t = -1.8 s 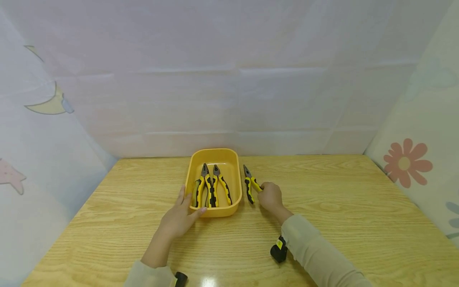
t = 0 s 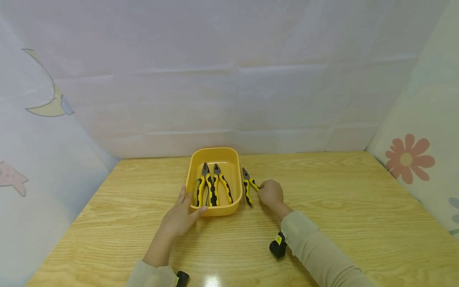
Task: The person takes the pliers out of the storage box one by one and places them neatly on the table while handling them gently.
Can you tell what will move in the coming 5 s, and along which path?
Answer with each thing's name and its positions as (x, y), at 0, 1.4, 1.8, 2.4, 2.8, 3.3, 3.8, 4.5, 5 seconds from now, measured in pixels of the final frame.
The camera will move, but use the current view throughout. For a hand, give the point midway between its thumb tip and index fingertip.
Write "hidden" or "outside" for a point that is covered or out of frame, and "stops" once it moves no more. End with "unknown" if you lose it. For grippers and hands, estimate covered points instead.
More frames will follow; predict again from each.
right hand: (265, 193) (265, 194) (265, 191) (256, 187) (249, 187) (244, 186) (238, 185) (230, 186) (225, 187)

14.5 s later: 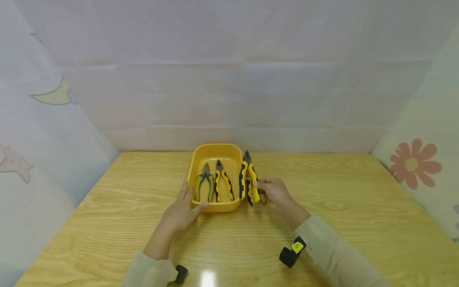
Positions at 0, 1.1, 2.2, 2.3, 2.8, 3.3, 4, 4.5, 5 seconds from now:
yellow and black combination pliers: (248, 173) (264, 177) (272, 180) (273, 180) stops
right hand: (258, 184) (274, 188) (283, 190) (284, 191) stops

